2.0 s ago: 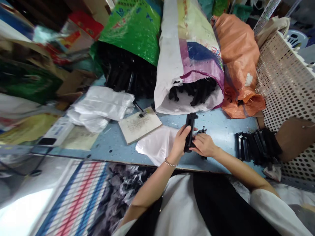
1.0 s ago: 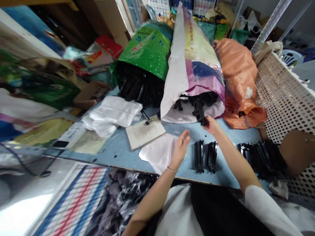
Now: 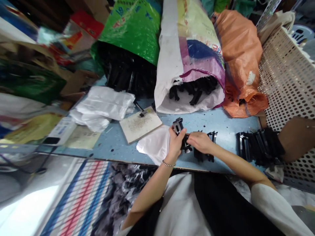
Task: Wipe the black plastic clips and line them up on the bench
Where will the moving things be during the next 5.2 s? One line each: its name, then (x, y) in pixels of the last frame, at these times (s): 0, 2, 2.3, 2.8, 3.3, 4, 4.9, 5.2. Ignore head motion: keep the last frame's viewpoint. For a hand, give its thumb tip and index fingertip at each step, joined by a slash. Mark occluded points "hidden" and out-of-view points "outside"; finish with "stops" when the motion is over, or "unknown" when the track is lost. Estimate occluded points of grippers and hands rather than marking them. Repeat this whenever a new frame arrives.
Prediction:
black plastic clip: (211, 146) (211, 146) (211, 146) (211, 146) (211, 146) (218, 146) (218, 143) (218, 143)
black plastic clip: (181, 135) (196, 145) stops
black plastic clip: hidden hidden hidden (196, 119) (195, 142) (183, 146) (188, 134) (185, 136)
left hand: (184, 129)/(179, 126) (184, 140)/(179, 134) (188, 142)/(186, 133) (187, 129)/(190, 121) (197, 136)/(198, 135) (187, 140)/(187, 138) (172, 153)/(168, 144) (166, 149)/(166, 142)
right hand: (187, 139)/(189, 142) (197, 103)/(196, 102) unknown

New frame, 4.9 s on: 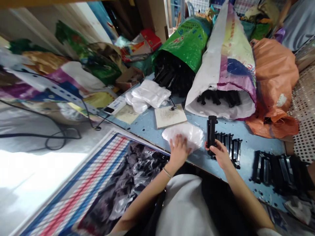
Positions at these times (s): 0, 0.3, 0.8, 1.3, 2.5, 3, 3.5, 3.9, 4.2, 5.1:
black plastic clip: (216, 138) (216, 138) (216, 138) (216, 138) (216, 138) (212, 141) (202, 154) (208, 153) (209, 153) (201, 143)
black plastic clip: (212, 134) (208, 135) (197, 120) (210, 127) (188, 141) hidden hidden hidden hidden hidden
small clear plastic bag: hidden hidden hidden hidden hidden (182, 139) (182, 139) (182, 139) (183, 138) (193, 138)
left hand: (189, 148)/(188, 140) (187, 143)/(188, 137) (175, 148)/(179, 143) (188, 142)/(188, 143) (189, 159)/(198, 148) (146, 188)/(144, 188) (162, 159)/(161, 160) (181, 150)/(181, 152) (190, 144)/(188, 146) (188, 153)/(194, 141)
right hand: (210, 147)/(209, 141) (208, 145)/(206, 142) (195, 125)/(195, 127) (211, 135)/(207, 136) (188, 154)/(190, 149) (208, 141)/(209, 135) (203, 164)/(196, 165) (208, 160)/(207, 159) (211, 162)/(213, 156) (202, 153)/(200, 153)

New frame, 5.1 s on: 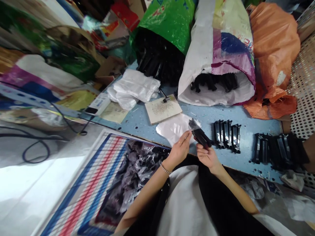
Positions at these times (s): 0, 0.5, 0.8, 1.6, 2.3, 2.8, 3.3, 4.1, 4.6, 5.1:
black plastic clip: (228, 134) (228, 134) (228, 134) (228, 134) (228, 134) (227, 128) (214, 139) (201, 142) (199, 139) (195, 141)
black plastic clip: (219, 134) (221, 132) (207, 137) (215, 143) (193, 141) hidden hidden hidden hidden hidden
small clear plastic bag: hidden (179, 132) (179, 132) (183, 131) (190, 135) hidden hidden hidden hidden hidden
small clear plastic bag: hidden hidden hidden hidden hidden (180, 132) (180, 132) (180, 129) (191, 133) (191, 135)
left hand: (187, 145)/(193, 133) (162, 178)/(169, 170) unknown
right hand: (201, 143)/(200, 143) (212, 139)/(211, 134) (214, 140)/(209, 136) (218, 149)/(216, 150) (198, 149)/(197, 147) (225, 129)/(228, 124) (221, 141)/(215, 140) (205, 150)/(201, 151) (197, 145)/(194, 148) (199, 147)/(198, 149)

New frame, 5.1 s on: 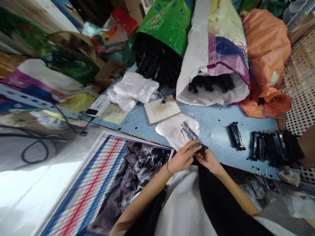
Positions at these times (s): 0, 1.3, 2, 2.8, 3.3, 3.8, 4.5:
black plastic clip: (236, 136) (220, 134) (216, 132) (210, 132) (198, 140) (200, 136) (190, 130)
small clear plastic bag: hidden (178, 131) (179, 129) (180, 129) (179, 129) (180, 131) (191, 128)
left hand: (190, 154)/(202, 147) (163, 155)/(162, 159) (184, 137)/(185, 136) (186, 133)/(187, 135) (181, 133)/(182, 132) (175, 133)/(179, 127) (186, 149)/(193, 138)
right hand: (197, 145)/(196, 147) (225, 140)/(221, 136) (217, 139)/(217, 140) (212, 139)/(211, 144) (202, 147)/(194, 147) (200, 144)/(194, 142) (193, 138)/(192, 139)

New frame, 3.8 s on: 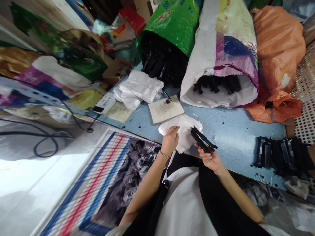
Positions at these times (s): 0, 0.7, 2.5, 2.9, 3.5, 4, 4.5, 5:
black plastic clip: (203, 140) (194, 134) hidden hidden hidden hidden hidden hidden
small clear plastic bag: (183, 132) (194, 130) hidden hidden hidden hidden hidden hidden
bunch of black plastic clips: hidden hidden hidden (218, 100) (222, 94) stops
black plastic clip: hidden hidden hidden hidden (263, 108) (274, 129) (262, 127) (261, 116)
left hand: (178, 134)/(182, 127) (188, 151)/(196, 141) unknown
right hand: (203, 146)/(197, 144) (196, 140)/(195, 141) unknown

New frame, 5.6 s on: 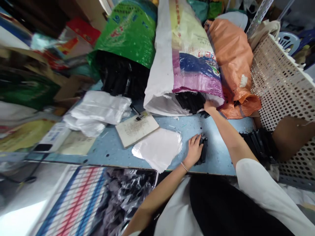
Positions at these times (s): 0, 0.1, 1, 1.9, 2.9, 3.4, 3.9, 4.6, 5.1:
black plastic clip: (202, 149) (214, 149) stops
black plastic clip: (203, 104) (204, 102) (187, 137) (196, 155) stops
black plastic clip: hidden hidden hidden (199, 133) (181, 132) (193, 147) (198, 143) stops
black plastic clip: hidden hidden hidden hidden hidden (195, 104) (198, 128) (182, 136) (190, 145)
left hand: (201, 145)/(201, 136) (197, 142)/(197, 134) (191, 129)/(194, 131) (204, 131)/(203, 128) (182, 124)/(181, 126) (189, 141)/(188, 134) (200, 130)/(194, 119) (184, 135)/(180, 127) (188, 145)/(186, 137)
right hand: (204, 102)/(206, 102) (204, 101)/(206, 103) (192, 147)/(194, 147) (203, 128)/(204, 127) (188, 143)/(192, 147) (200, 102)/(200, 104) (205, 124)/(203, 126) (194, 142)/(196, 148) (190, 107)/(191, 108)

